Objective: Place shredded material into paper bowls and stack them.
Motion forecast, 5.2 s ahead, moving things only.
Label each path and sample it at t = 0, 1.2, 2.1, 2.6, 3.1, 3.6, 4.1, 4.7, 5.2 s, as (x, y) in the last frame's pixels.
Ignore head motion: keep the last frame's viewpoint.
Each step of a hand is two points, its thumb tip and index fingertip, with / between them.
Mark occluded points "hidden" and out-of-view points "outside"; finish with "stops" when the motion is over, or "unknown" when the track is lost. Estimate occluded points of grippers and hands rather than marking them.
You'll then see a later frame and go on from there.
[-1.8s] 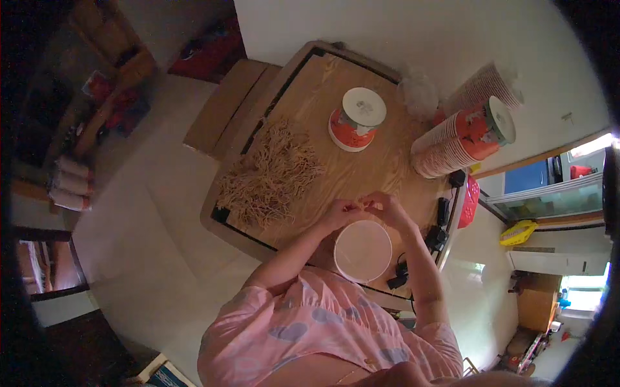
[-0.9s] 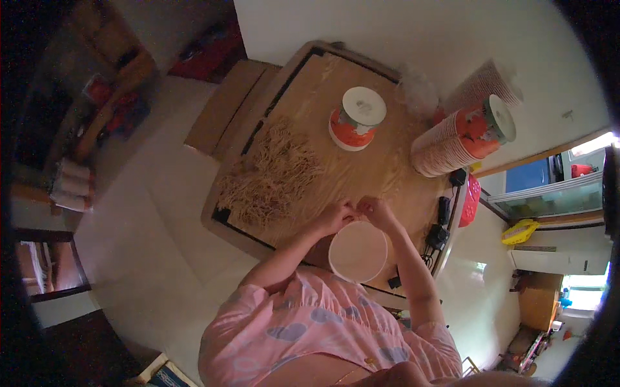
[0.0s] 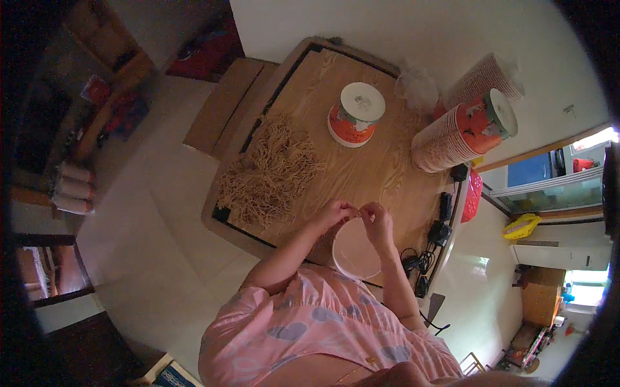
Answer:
left hand: (356, 214)/(357, 213) (349, 211)/(349, 209) (347, 210)/(346, 208) (346, 212)/(345, 209) (351, 216)/(352, 211) (349, 214)/(347, 211) (348, 213)/(348, 209) (345, 205)/(344, 204) (349, 208)/(349, 212)

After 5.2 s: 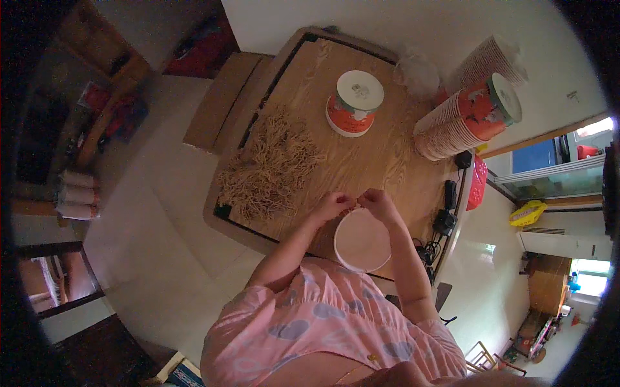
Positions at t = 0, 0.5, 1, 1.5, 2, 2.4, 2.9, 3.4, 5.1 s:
orange paper bucket with green base: (362, 240) (357, 244) (357, 244) (357, 244) (353, 241) (350, 241) (348, 243) (349, 244) (366, 206)
tan paper string: (356, 201) (355, 202) (353, 206) (355, 207) (357, 208) (355, 215) (354, 221) hidden (335, 186)
left hand: (351, 199)/(351, 204) (354, 203)/(351, 202) (347, 198)/(344, 198) (347, 198)/(345, 197) (356, 214)/(358, 207) (352, 220)/(351, 217) (351, 224)/(350, 217) (348, 224)/(352, 217) (336, 192)/(335, 188)
right hand: (360, 199)/(362, 200) (358, 204)/(361, 210) (359, 209)/(359, 211) (361, 208)/(363, 210) (360, 215)/(363, 215) (360, 222)/(361, 221) (359, 226)/(360, 224) (355, 230)/(358, 228) (396, 185)/(390, 183)

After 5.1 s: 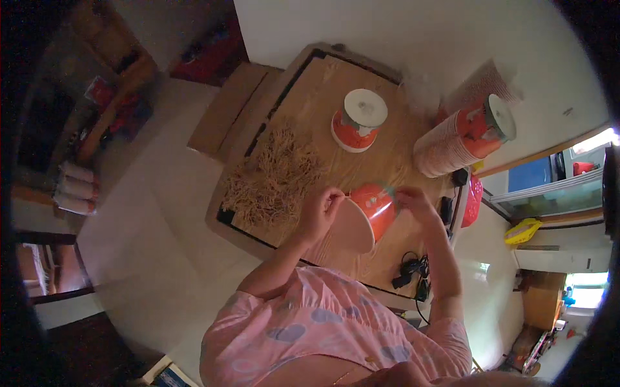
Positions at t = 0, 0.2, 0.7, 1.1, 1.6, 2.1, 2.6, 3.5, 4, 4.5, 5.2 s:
orange paper bucket with green base: (368, 217) (388, 188) (431, 157) (487, 154) (527, 131) (513, 120) (501, 120) (492, 122) (489, 125) (487, 126) (483, 128)
tan paper string: (341, 196) (347, 182) (392, 202) (450, 178) (501, 154) (489, 153) (484, 157) (480, 164) hidden hidden (472, 169)
left hand: (341, 202)/(340, 198) (349, 198)/(348, 195) (400, 222)/(402, 212) (455, 215)/(458, 203) (507, 173)/(507, 166) (490, 160)/(491, 159) (488, 162)/(488, 160) (481, 165)/(481, 165) (476, 169)/(475, 170) (472, 173)/(472, 174) (468, 172)/(467, 172)
right hand: (396, 199)/(391, 197) (420, 188)/(418, 185) (465, 185)/(468, 186) (516, 200)/(521, 200) (551, 157)/(554, 154) (539, 139)/(541, 135) (528, 134)/(531, 131) (518, 133)/(514, 122) (512, 136)/(508, 126) (507, 141)/(504, 130) (476, 176)/(475, 166)

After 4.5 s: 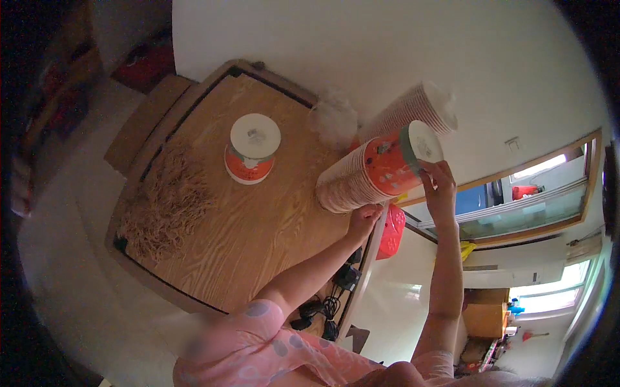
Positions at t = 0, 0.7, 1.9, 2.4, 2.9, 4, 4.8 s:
orange paper bucket with green base: (252, 147) (252, 147) (252, 147) (252, 147) (252, 147) (257, 153) (262, 164)
left hand: (382, 210)/(382, 211) (378, 209)/(377, 208) (198, 254)/(201, 252) (190, 242)/(192, 241) (226, 197)/(228, 198) (229, 158)/(228, 159) (228, 156)/(229, 158)
right hand: (425, 176)/(422, 163) (389, 211)/(387, 201) (414, 170)/(419, 148) (409, 164)/(425, 140) (320, 197)/(324, 189) (285, 173)/(283, 175) (285, 177)/(284, 174)

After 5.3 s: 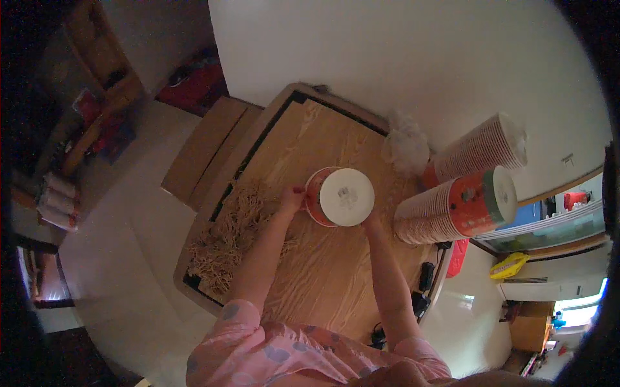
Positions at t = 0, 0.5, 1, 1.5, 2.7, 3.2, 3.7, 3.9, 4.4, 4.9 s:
orange paper bucket with green base: (340, 196) (336, 185) (329, 195) (308, 304) (316, 332) stops
tan paper string: hidden hidden hidden hidden (261, 310) (267, 312) (278, 309) (266, 298) (340, 349) (408, 365)
left hand: (302, 192)/(302, 191) (301, 195)/(300, 196) (298, 194)/(296, 188) (240, 251)/(241, 249) (266, 317)/(265, 315) (291, 350)/(290, 346) (308, 350)/(310, 348) (303, 334)/(305, 331) (294, 280)/(291, 271) (288, 296)/(285, 285)
right hand: (355, 206)/(353, 203) (355, 205)/(353, 202) (368, 202)/(363, 200) (343, 304)/(344, 297) (263, 308)/(262, 313) (237, 269)/(236, 273) (231, 265)/(229, 272) (251, 312)/(251, 316) (387, 374)/(382, 372) (408, 369)/(400, 368)

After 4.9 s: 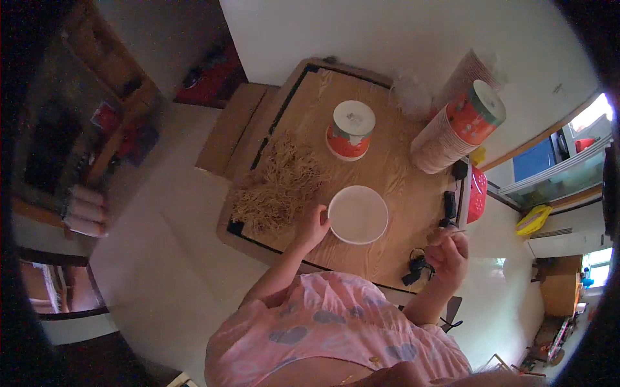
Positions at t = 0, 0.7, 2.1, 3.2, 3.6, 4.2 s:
tan paper string: (446, 233) (336, 233) (331, 224) (344, 219) (344, 214) (364, 206)
left hand: (328, 220)/(325, 210) (338, 216)/(342, 194) (319, 212)/(318, 211) (344, 219)/(346, 215) (340, 217)/(338, 215) (353, 205)/(351, 203)
right hand: (447, 237)/(439, 239) (352, 247)/(346, 240) (344, 242)/(337, 239) (344, 226)/(341, 226) (348, 219)/(348, 218) (376, 209)/(375, 209)

